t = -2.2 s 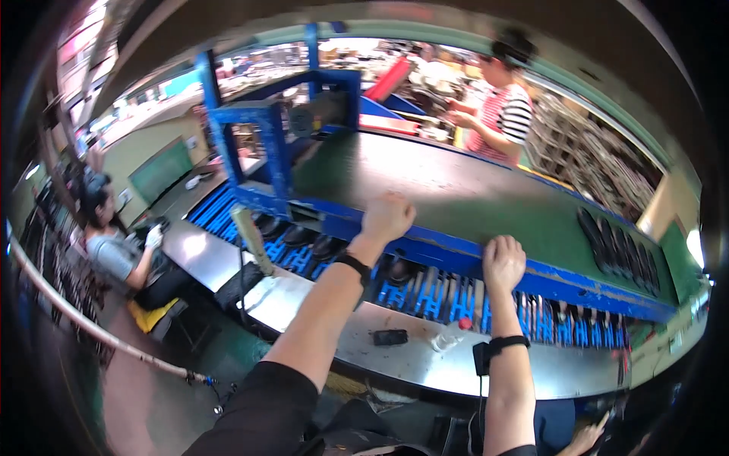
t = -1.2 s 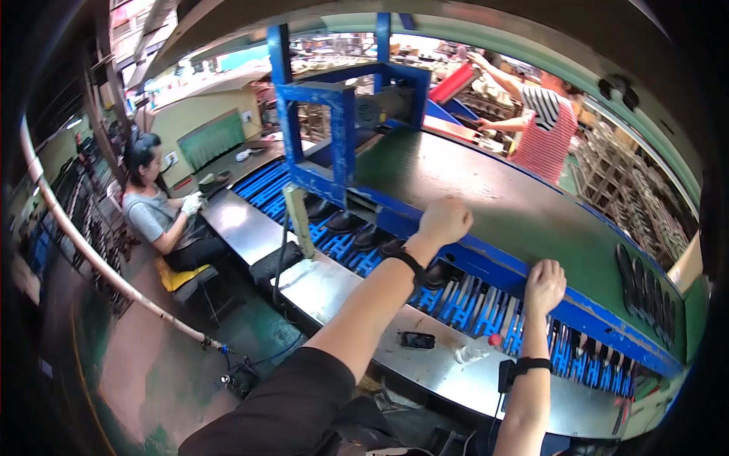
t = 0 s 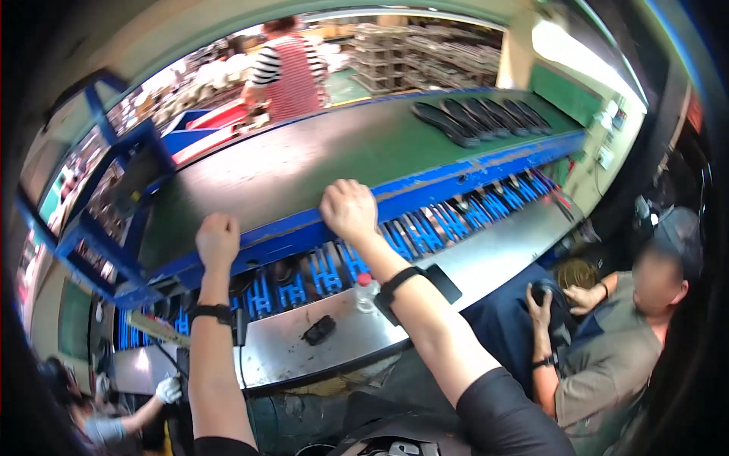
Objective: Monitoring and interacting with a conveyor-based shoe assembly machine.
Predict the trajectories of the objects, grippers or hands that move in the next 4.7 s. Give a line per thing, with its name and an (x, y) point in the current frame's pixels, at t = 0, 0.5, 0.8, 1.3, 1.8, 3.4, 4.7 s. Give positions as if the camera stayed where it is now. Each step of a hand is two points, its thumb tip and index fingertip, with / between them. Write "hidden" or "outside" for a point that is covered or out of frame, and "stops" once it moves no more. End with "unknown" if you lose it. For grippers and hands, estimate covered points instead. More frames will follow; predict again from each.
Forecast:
right hand: (327, 197)/(334, 199) (322, 195)/(330, 196) (318, 198)/(326, 196) (321, 197)/(328, 196) (333, 194)/(339, 197) (328, 193)/(335, 197) outside

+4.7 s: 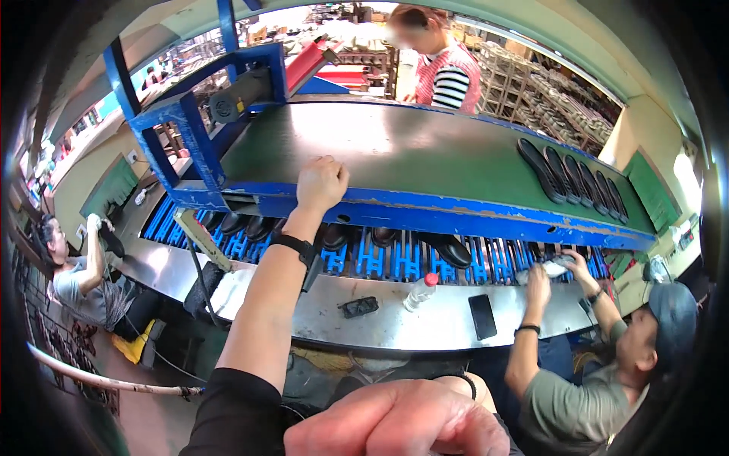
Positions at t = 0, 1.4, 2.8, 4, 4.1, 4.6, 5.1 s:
right hand: outside outside outside outside (553, 451)/outside outside outside

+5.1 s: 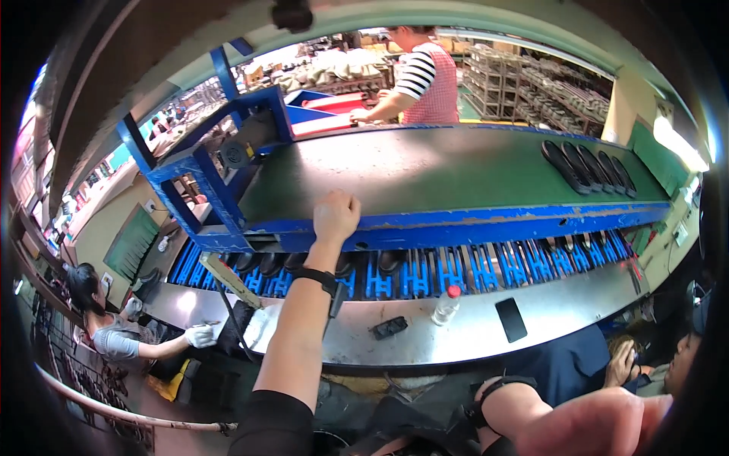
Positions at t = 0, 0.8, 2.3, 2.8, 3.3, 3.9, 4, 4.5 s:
right hand: outside/(534, 445) (505, 392)/(480, 356) (429, 200)/(432, 195) (432, 201)/(434, 196) (433, 200)/(434, 197) (426, 202)/(430, 197) stops

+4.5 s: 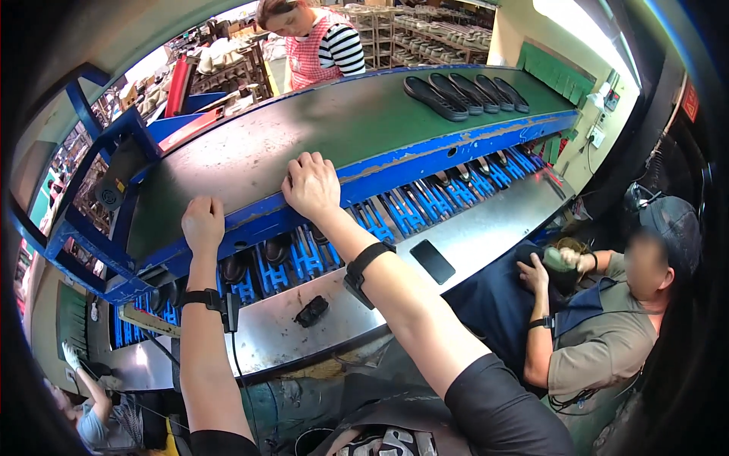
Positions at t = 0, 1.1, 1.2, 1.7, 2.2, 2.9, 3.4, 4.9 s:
left hand: (214, 198)/(211, 211) (213, 197)/(208, 211) (212, 197)/(207, 212) (212, 196)/(209, 210) (215, 196)/(210, 211) (214, 196)/(209, 212) (214, 196)/(210, 213) (198, 195)/(194, 206)

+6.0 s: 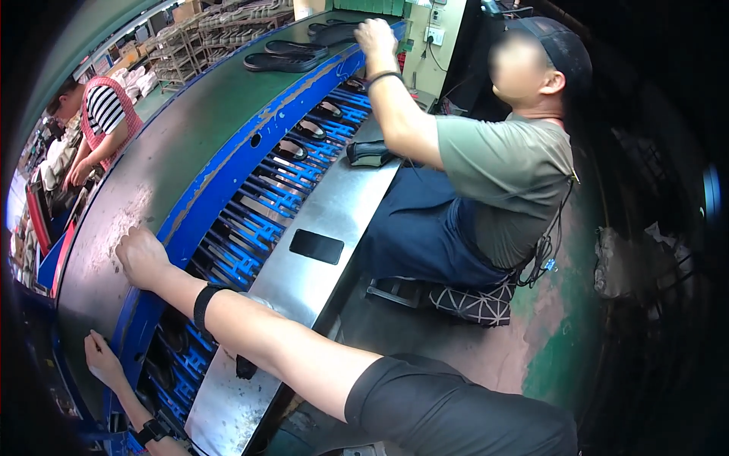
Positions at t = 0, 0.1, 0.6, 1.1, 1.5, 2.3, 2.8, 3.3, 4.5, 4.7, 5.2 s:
left hand: (92, 331)/(97, 341) (93, 330)/(98, 342) (96, 329)/(101, 341) (103, 326)/(105, 332) (101, 324)/(98, 322) (91, 333)/(89, 328) (93, 334)/(92, 331) (97, 332)/(96, 326) (96, 329)/(95, 325) (98, 333)/(96, 330) (101, 331)/(103, 331)

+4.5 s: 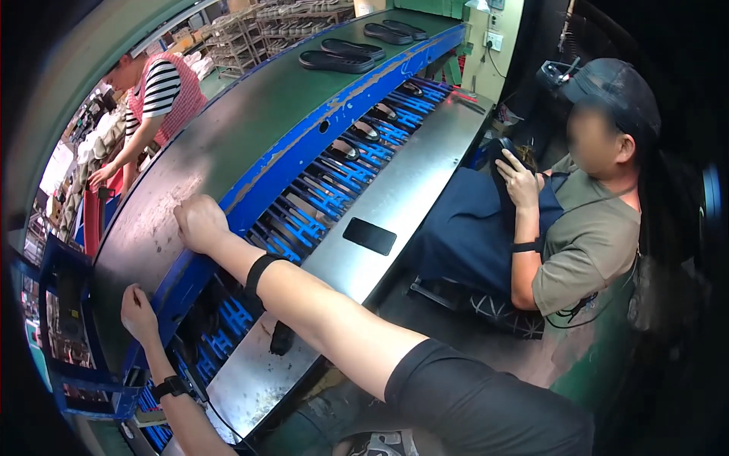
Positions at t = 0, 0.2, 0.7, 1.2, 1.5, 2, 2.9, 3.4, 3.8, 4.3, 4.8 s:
right hand: (180, 229)/(182, 222) (181, 226)/(184, 221) (186, 224)/(190, 220) (186, 225)/(191, 222) (182, 225)/(188, 223) (182, 225)/(188, 224) (159, 178)/(162, 136) (167, 168)/(170, 129) (170, 171)/(175, 141) (179, 191)/(178, 167) (195, 194)/(197, 194)

